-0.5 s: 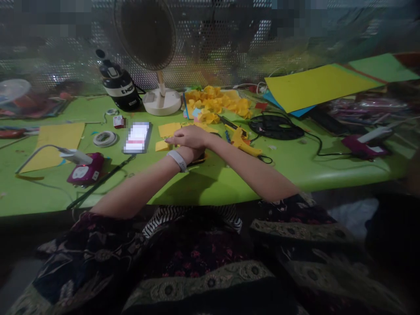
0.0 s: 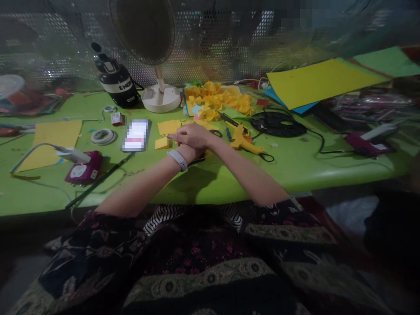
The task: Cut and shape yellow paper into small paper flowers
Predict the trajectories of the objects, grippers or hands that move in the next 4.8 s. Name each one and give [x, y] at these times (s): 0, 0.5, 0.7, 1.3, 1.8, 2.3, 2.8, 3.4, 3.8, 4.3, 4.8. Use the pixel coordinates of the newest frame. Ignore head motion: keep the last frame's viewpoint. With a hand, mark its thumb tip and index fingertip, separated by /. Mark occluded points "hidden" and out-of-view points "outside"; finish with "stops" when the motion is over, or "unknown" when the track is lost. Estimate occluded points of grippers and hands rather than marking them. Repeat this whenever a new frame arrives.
small yellow paper flower cutout: hidden [194, 121] [205, 148] [205, 147] [187, 134] [184, 135] [184, 135] [186, 137] [188, 139] [185, 143] [183, 143]
right hand: [167, 136]/[181, 146] [194, 118]/[190, 119] [209, 145]/[206, 144] [208, 148]/[201, 144] [191, 135]/[190, 129] [191, 136]/[190, 131] [192, 136]/[189, 131] [190, 142]/[187, 132] [190, 143]/[188, 134] [189, 146]/[185, 139] [187, 146]/[184, 141]

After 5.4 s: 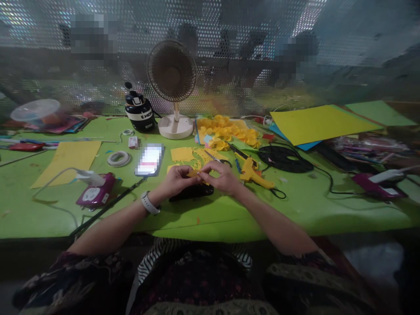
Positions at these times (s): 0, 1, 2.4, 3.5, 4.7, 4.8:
small yellow paper flower cutout: [195, 173] [200, 167] stops
left hand: [202, 180]/[197, 180] [199, 173]/[196, 172] [197, 171]/[194, 162] [195, 172]/[199, 171] [196, 170]/[195, 160] [195, 170]/[192, 155]
right hand: [199, 173]/[200, 176] [206, 164]/[208, 173] [201, 171]/[202, 175] [204, 168]/[206, 169] [204, 167]/[203, 164] [205, 166]/[203, 164]

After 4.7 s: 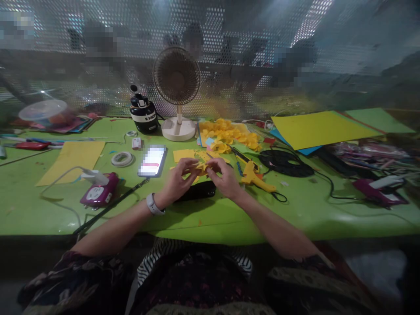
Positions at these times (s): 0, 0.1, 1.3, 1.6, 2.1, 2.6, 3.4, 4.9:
left hand: [198, 171]/[198, 162] [197, 171]/[195, 157] [199, 170]/[199, 159] [199, 168]/[197, 158] [198, 168]/[196, 157] [193, 163]/[193, 155] [199, 170]/[195, 154] [197, 170]/[199, 163]
right hand: [207, 169]/[206, 166] [207, 168]/[206, 166] [207, 170]/[200, 169] [206, 171]/[199, 170] [206, 174]/[198, 171] [204, 179]/[196, 167] [203, 170]/[206, 176] [206, 166]/[206, 177]

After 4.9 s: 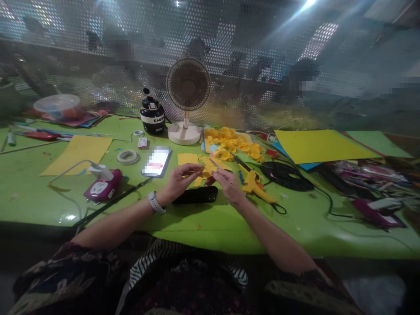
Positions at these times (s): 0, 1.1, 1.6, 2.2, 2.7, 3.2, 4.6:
left hand: [202, 174]/[203, 167] [202, 176]/[205, 173] [196, 167]/[200, 158] [200, 175]/[205, 164] [201, 173]/[205, 168] [201, 174]/[205, 169] [198, 175]/[204, 170]
right hand: [210, 171]/[209, 182] [209, 175]/[208, 180] [217, 171]/[216, 172] [214, 172]/[211, 174] [217, 168]/[212, 174] [217, 169]/[213, 177] [216, 172]/[213, 168]

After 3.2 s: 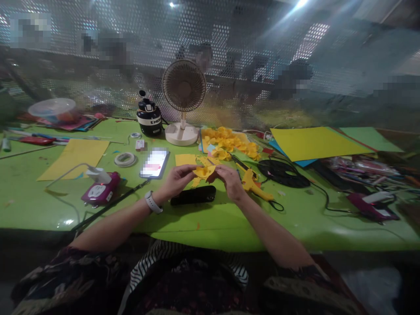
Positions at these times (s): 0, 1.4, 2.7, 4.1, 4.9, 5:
left hand: [199, 174]/[203, 168] [196, 175]/[202, 170] [194, 173]/[201, 169] [193, 177]/[198, 176] [198, 176]/[193, 182] [198, 176]/[191, 183]
right hand: [214, 168]/[210, 176] [213, 172]/[210, 168] [210, 173]/[202, 168] [210, 176]/[203, 173] [205, 176]/[203, 175] [206, 175]/[204, 175]

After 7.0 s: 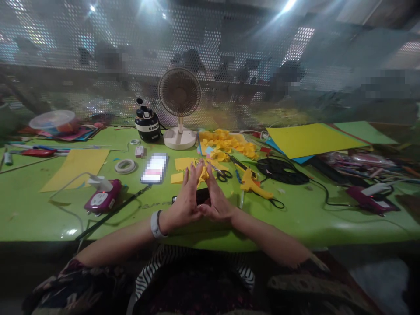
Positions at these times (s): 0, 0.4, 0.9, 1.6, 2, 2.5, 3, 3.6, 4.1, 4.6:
small yellow paper flower cutout: [203, 173] [206, 178] [208, 179] [208, 186] [197, 168] [199, 175] stops
left hand: [210, 200]/[195, 166] [214, 211]/[205, 170] [212, 214]/[207, 179] [209, 215]/[209, 180] [197, 176]/[199, 163] [198, 179]/[199, 178] [199, 178]/[199, 178] [199, 179]/[200, 172] [198, 178]/[197, 173] [198, 180]/[197, 174]
right hand: [193, 208]/[208, 167] [200, 215]/[207, 167] [195, 235]/[208, 178] [201, 235]/[201, 177] [200, 184]/[199, 160] [202, 182]/[197, 173] [205, 179]/[201, 178] [205, 180]/[201, 177] [205, 180]/[204, 172] [205, 180]/[205, 173]

